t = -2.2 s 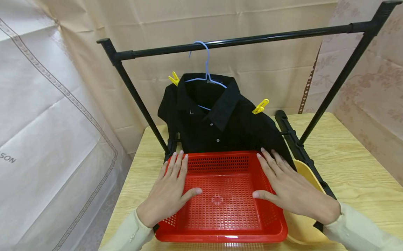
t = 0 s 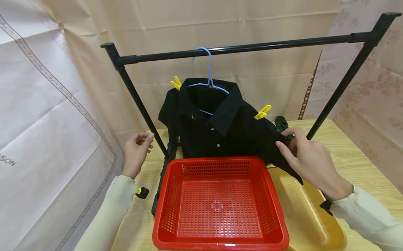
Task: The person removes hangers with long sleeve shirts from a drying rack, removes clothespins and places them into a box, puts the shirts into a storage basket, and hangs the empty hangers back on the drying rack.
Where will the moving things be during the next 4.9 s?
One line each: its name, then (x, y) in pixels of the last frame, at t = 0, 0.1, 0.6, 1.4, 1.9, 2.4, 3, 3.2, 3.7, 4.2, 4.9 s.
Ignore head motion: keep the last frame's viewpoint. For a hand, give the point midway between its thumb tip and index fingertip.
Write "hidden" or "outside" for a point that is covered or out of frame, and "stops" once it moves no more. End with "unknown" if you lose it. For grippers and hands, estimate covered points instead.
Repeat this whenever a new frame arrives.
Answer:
black long sleeve shirt: (224, 131) (224, 131) (224, 131) (225, 131) (224, 131) (223, 131) (223, 132) (224, 131) (224, 131) (225, 127) (229, 121)
blue wire hanger: (210, 84) (210, 84) (210, 84) (211, 84) (209, 84) (209, 84) (209, 84) (209, 84) (208, 85) (211, 78) (215, 68)
yellow clothespin: (263, 112) (263, 112) (263, 112) (263, 112) (263, 112) (258, 116) (259, 115) (259, 115) (265, 108) (273, 100) (285, 92)
yellow clothespin: (176, 84) (176, 84) (176, 84) (176, 84) (176, 84) (176, 80) (175, 82) (175, 81) (170, 88) (173, 85) (171, 77)
left hand: (153, 135) (152, 133) (149, 124) (150, 119) stops
right hand: (281, 140) (281, 138) (279, 135) (277, 132) (265, 132) (262, 132) (263, 131) (263, 130) (270, 125) (280, 117) (291, 109)

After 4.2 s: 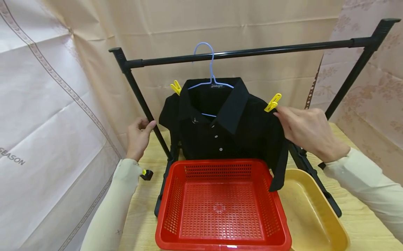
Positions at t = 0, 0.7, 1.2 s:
black long sleeve shirt: (227, 129) (230, 123) (239, 124)
blue wire hanger: (213, 82) (217, 71) (226, 71)
yellow clothespin: (273, 103) (284, 95) (305, 95)
yellow clothespin: (176, 88) (174, 80) (172, 82)
right hand: (280, 119) (291, 112) (307, 111)

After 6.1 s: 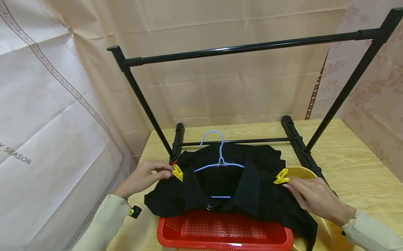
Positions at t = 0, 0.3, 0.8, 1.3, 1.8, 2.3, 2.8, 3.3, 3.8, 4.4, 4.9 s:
left hand: (173, 174) (177, 184) (177, 184) (176, 185) (175, 186) (174, 185) (172, 185) stops
right hand: (287, 191) (288, 191) (288, 191) (289, 191) (288, 189) (287, 178) (284, 177) (285, 180) (285, 177) (286, 182) (287, 182)

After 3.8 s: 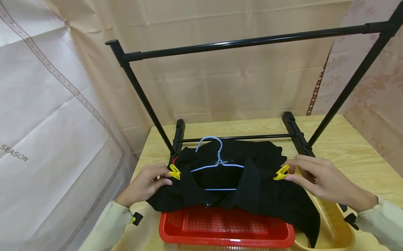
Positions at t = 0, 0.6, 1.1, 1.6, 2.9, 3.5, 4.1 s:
yellow clothespin: (281, 173) (282, 175) (283, 177) (283, 177) (290, 171) (295, 169) (297, 165)
right hand: (287, 175) (288, 180) (289, 180) (289, 179) (298, 173) (302, 170) (303, 169)

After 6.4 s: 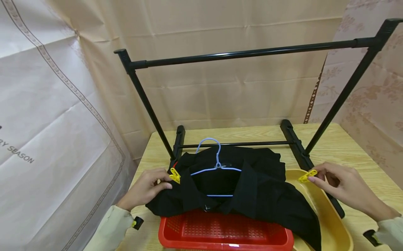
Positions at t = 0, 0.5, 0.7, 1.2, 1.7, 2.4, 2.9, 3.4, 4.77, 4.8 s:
yellow clothespin: (307, 176) (312, 180) (313, 181) (315, 185) (316, 187) (316, 190) (316, 193) (315, 195) (313, 199) (313, 199)
right hand: (311, 179) (314, 182) (315, 183) (317, 187) (317, 187) (316, 190) (314, 193) (313, 194) (310, 186) (310, 185)

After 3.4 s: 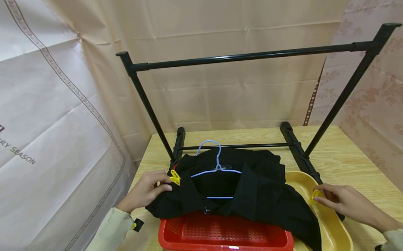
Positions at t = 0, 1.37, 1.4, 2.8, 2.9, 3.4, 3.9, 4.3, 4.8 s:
right hand: (313, 196) (310, 187) (310, 187) (286, 176) (284, 177) (274, 181) (261, 182) (249, 184) (236, 189)

